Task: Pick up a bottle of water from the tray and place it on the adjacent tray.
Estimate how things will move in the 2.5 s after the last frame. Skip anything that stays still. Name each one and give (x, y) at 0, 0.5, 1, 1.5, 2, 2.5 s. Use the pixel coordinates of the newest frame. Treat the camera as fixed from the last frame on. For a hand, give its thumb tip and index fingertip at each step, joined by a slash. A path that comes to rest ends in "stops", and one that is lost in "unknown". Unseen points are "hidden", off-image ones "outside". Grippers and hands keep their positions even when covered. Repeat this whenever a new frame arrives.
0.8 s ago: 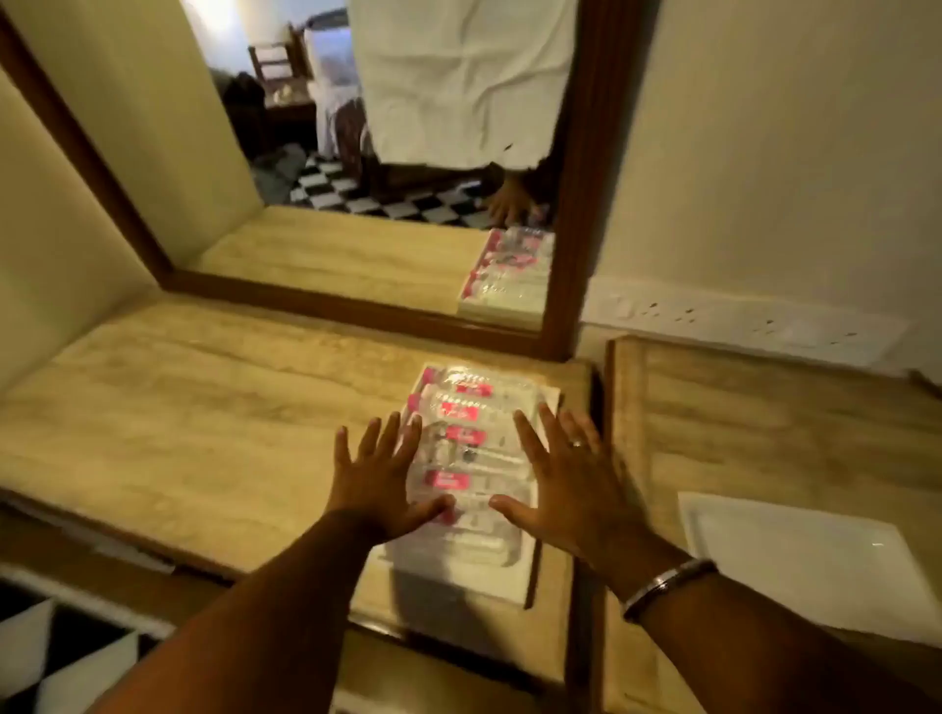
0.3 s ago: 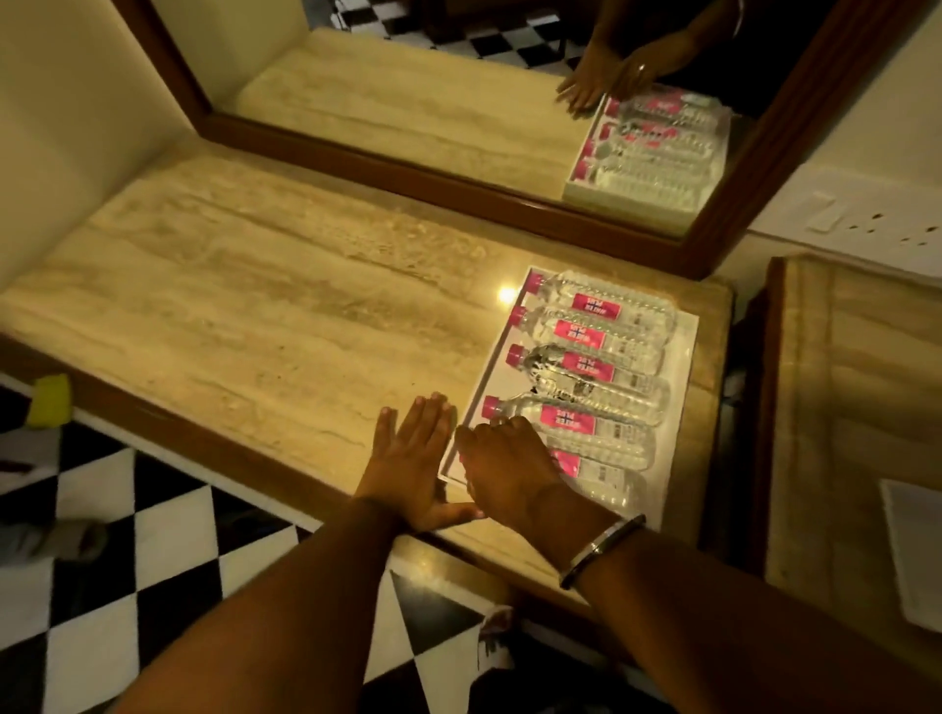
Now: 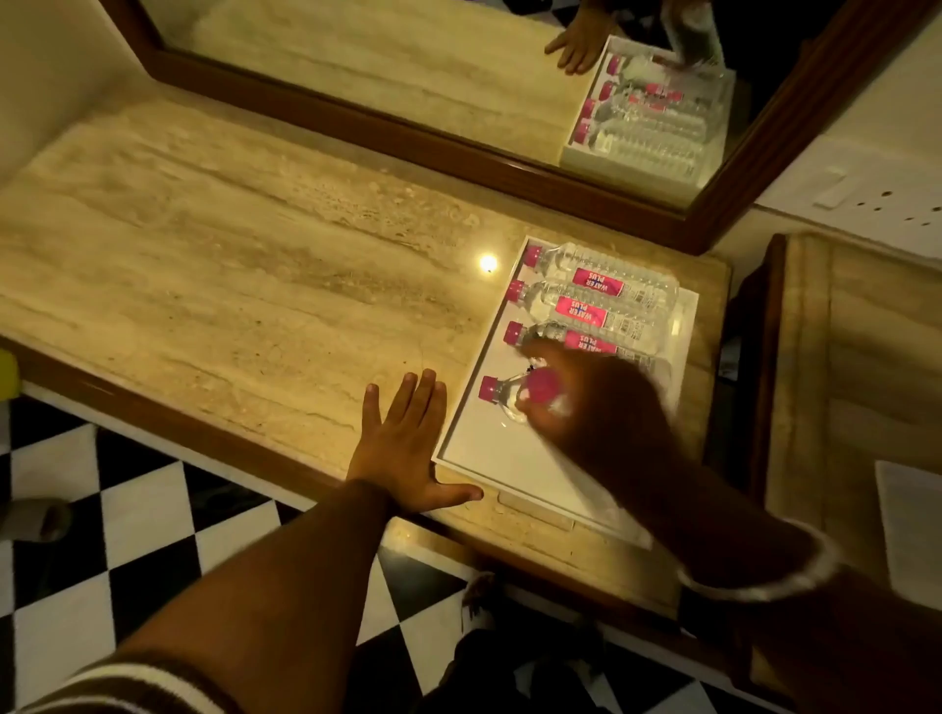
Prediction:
clear water bottle with pink cap: (542, 405) (631, 468) (714, 498) outside outside outside
left hand: (479, 487)/(437, 386) (479, 488)/(437, 386) (488, 496)/(444, 381) (931, 657)/(852, 466) (933, 647)/(844, 485) (926, 641)/(839, 477)
right hand: (515, 396)/(519, 347) (652, 463)/(683, 421) (745, 478)/(812, 418) outside outside outside

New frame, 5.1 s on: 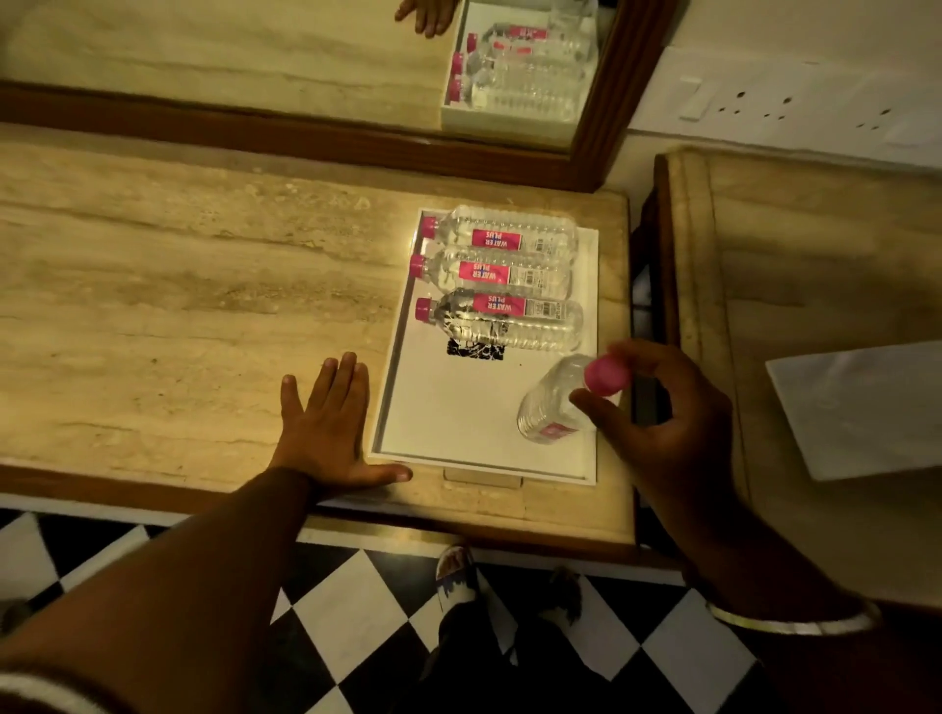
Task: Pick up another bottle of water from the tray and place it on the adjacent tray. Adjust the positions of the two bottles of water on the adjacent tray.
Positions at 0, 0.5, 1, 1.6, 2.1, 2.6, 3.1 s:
clear water bottle with pink cap: (880, 393) (880, 393) (880, 393) (880, 393) (831, 368) (791, 347) (786, 351)
clear water bottle with pink cap: (562, 399) (766, 502) outside (899, 361) (856, 348) (844, 365) (850, 363)
small white rectangular tray: (865, 409) (865, 409) (865, 409) (865, 409) (883, 421) (904, 410) (931, 415)
left hand: (412, 469)/(358, 362) (701, 500)/(658, 342) (829, 515)/(740, 372) (841, 519)/(749, 369) outside/(881, 370) (920, 426)/(850, 347) (930, 433)/(829, 354)
right hand: (573, 396)/(612, 346) outside outside outside outside outside outside

